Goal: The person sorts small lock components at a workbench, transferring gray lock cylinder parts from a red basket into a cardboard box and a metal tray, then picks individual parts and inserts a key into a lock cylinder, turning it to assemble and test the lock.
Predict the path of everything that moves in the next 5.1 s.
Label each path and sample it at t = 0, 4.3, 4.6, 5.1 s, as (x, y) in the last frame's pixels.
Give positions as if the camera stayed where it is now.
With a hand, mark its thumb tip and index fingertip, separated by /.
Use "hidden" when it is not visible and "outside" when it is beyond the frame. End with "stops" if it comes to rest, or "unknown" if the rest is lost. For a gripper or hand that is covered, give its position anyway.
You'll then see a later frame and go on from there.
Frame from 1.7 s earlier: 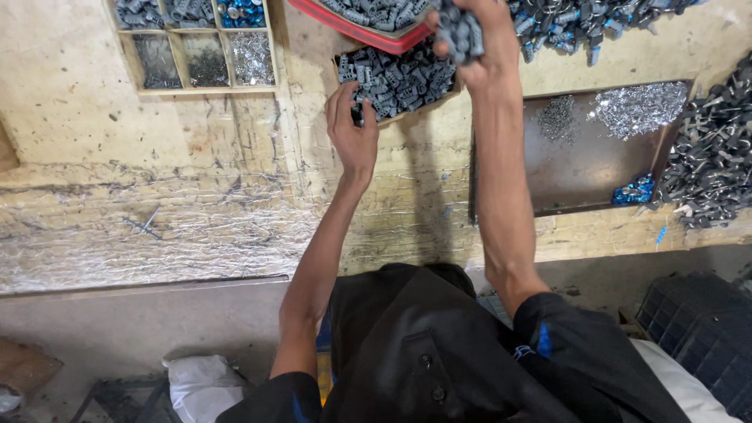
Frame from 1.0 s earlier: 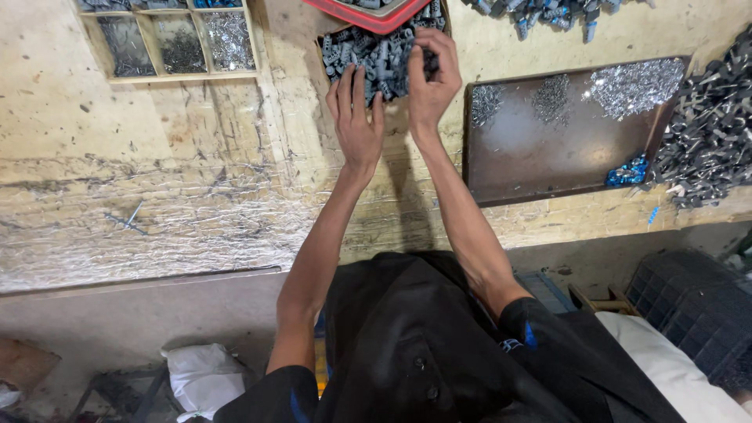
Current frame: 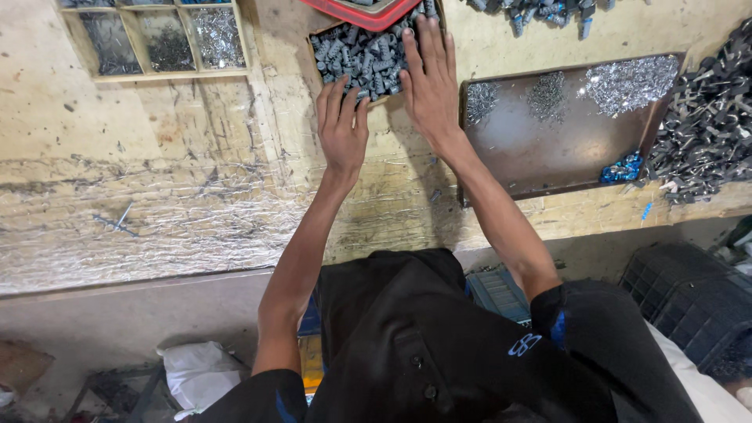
cardboard box of gray lock cylinders: (374, 56) (378, 53) (378, 63) (402, 165)
left hand: (370, 88)/(360, 76) outside (318, 51)/(323, 75) (335, 175)/(338, 191)

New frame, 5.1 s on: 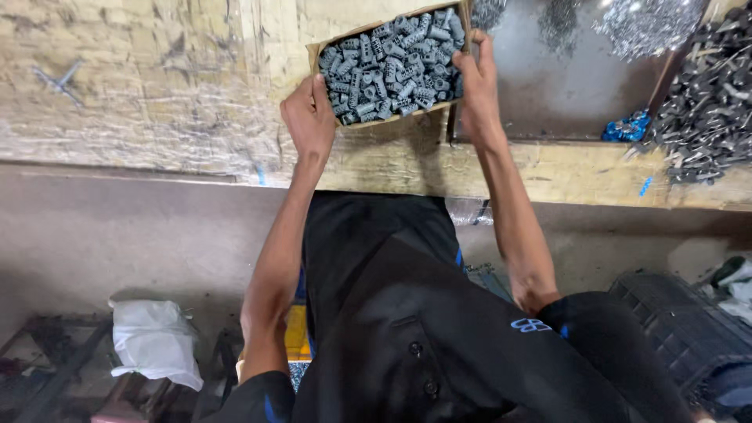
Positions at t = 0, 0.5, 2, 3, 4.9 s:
cardboard box of gray lock cylinders: (391, 65) (410, 141) (456, 166) (483, 143) (543, 76)
left hand: (317, 70)/(318, 94) (345, 135)/(329, 111) (407, 193)/(407, 164) (434, 163)/(435, 137) (477, 56)/(469, 61)
right hand: (453, 39)/(458, 24) (479, 123)/(469, 98) (504, 162)/(513, 146) (492, 159)/(493, 154) (651, 57)/(639, 74)

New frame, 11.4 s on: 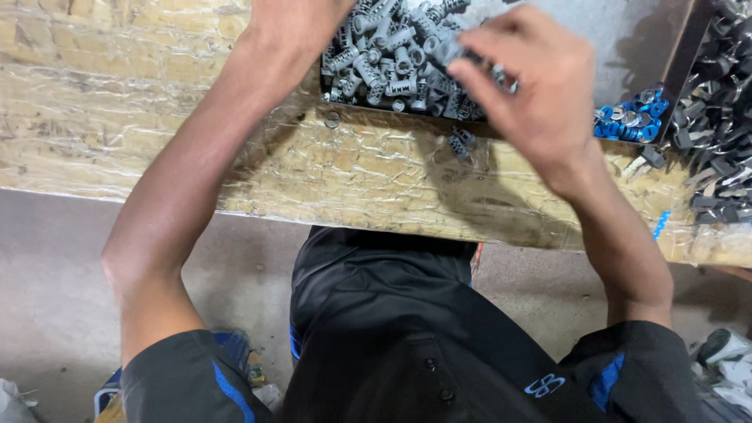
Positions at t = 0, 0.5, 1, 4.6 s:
right hand: (460, 62)/(465, 43) (413, 71)/(408, 49) (505, 108)/(504, 104) (566, 14)/(577, 5)

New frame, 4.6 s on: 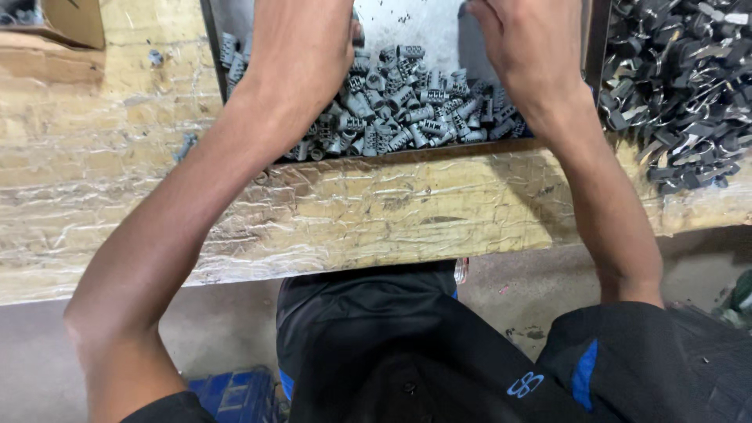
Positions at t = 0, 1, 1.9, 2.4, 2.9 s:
left hand: (337, 27)/(338, 18) (361, 84)/(364, 68) (410, 142)/(393, 117) unknown
right hand: (474, 22)/(481, 12) (526, 131)/(533, 126) (550, 141)/(553, 141) (535, 142)/(540, 139) (532, 142)/(537, 139)

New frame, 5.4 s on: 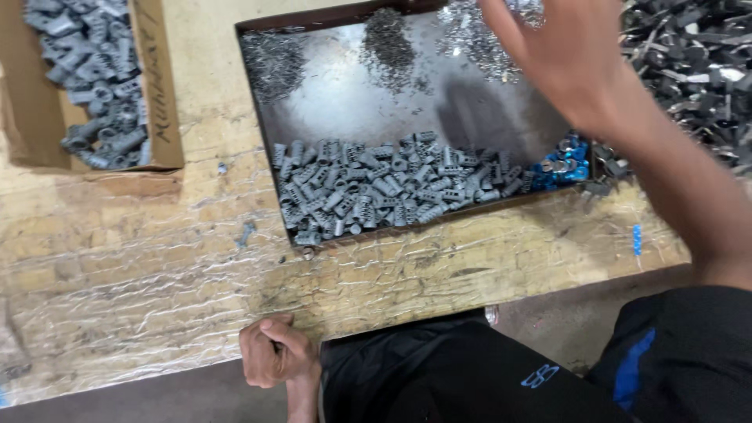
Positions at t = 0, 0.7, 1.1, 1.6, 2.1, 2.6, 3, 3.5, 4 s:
left hand: (259, 317)/(283, 315) (280, 295)/(284, 329) (289, 311)/(285, 340) (310, 273)/(307, 297) (261, 262)/(282, 282) (262, 264)/(281, 288) (255, 268)/(276, 289) (253, 269)/(275, 289) (260, 268)/(281, 285)
right hand: (539, 38)/(522, 28) (576, 234)/(580, 241) (579, 253)/(584, 271) (586, 219)/(589, 231) (594, 199)/(594, 213) (589, 204)/(591, 198) (517, 161)/(518, 151) (490, 172)/(491, 158) (497, 172)/(502, 156)

